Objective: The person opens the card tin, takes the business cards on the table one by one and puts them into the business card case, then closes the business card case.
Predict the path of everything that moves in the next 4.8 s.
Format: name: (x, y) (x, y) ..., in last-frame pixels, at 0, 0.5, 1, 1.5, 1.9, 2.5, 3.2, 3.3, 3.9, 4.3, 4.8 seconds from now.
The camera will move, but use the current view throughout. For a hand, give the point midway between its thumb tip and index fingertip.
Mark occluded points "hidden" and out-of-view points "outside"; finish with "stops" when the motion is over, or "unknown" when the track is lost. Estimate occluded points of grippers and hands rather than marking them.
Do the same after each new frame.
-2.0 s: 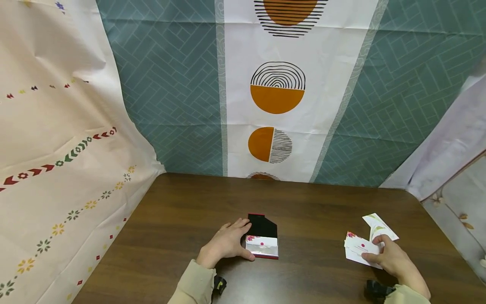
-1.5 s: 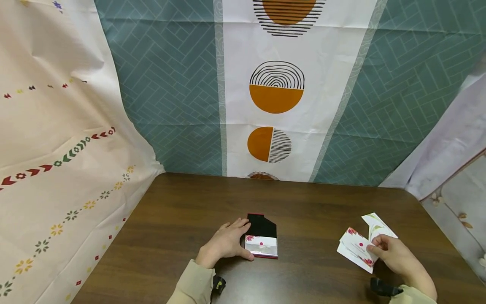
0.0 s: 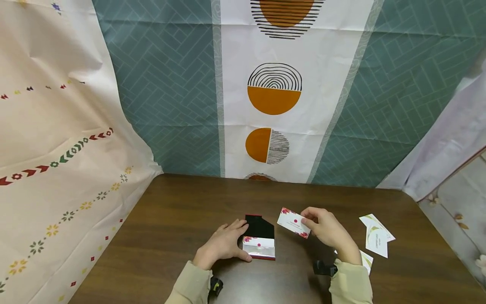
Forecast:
white business card with red flowers: (295, 223) (276, 220) (267, 223) (262, 224) (261, 227) (262, 228) (261, 235) (260, 236) (259, 241) (259, 245) (258, 245)
right hand: (299, 222) (281, 218) (271, 222) (266, 223) (267, 223) (268, 225) (266, 231) (265, 232) (263, 237) stops

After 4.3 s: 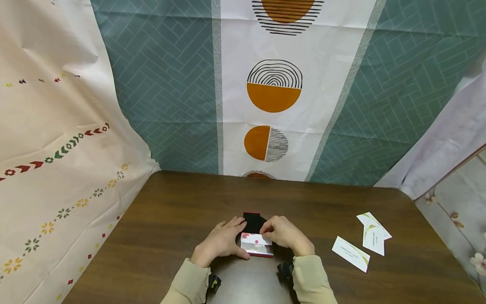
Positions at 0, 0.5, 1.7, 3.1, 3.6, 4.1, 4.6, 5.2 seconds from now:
white business card with gold pattern: (351, 253) (351, 253) (351, 253) (351, 253) (352, 255) (339, 247) (325, 237) (305, 228)
right hand: (260, 237) (261, 238) (310, 229) (348, 252) (348, 251) unknown

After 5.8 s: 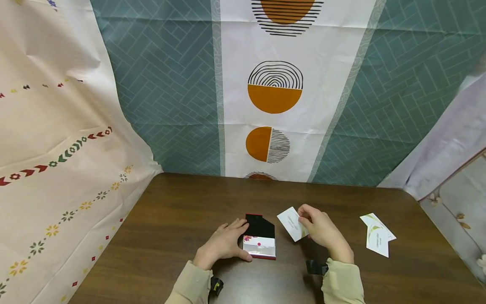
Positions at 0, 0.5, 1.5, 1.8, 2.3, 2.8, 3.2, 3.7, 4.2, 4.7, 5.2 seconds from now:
white business card with gold pattern: (293, 224) (277, 222) (262, 228) (262, 230) (260, 237) (260, 240) (259, 243) stops
right hand: (297, 220) (282, 220) (268, 225) (268, 227) (263, 233) (262, 237) (261, 240) (262, 240) (261, 239) (259, 235) (269, 230)

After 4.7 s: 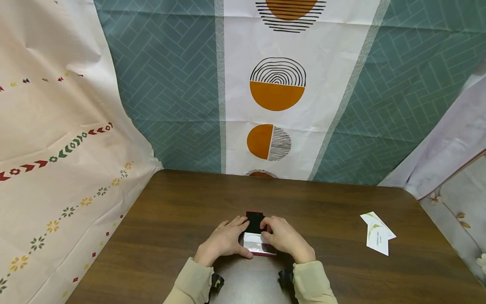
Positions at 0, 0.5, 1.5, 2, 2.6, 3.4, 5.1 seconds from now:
white business card with gold pattern: (377, 239) (377, 239) (377, 239) (377, 239) (377, 237) (375, 239) (319, 213)
right hand: (260, 233) (270, 228) (345, 224) (369, 232) (379, 242) (385, 245) (328, 212)

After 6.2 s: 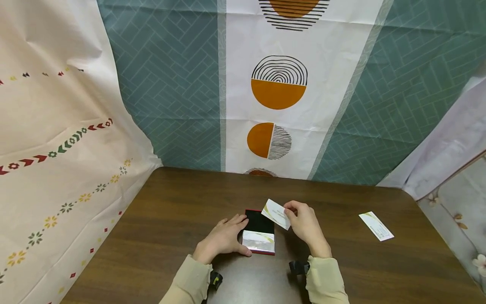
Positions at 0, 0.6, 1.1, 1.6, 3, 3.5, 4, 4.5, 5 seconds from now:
white business card with gold pattern: (277, 215) (267, 219) (263, 223) (261, 226) (259, 236) stops
right hand: (282, 210) (271, 214) (266, 218) (263, 219) (262, 233) (260, 236) (261, 236) (265, 227) (299, 214)

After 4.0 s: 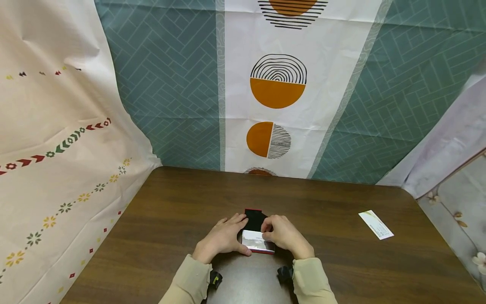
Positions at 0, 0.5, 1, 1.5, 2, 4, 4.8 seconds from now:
white business card with gold pattern: (376, 225) (376, 225) (376, 225) (376, 225) (376, 225) (365, 227) (335, 213)
right hand: (260, 236) (264, 226) (298, 214) (343, 214) (375, 223) (376, 230) (343, 214)

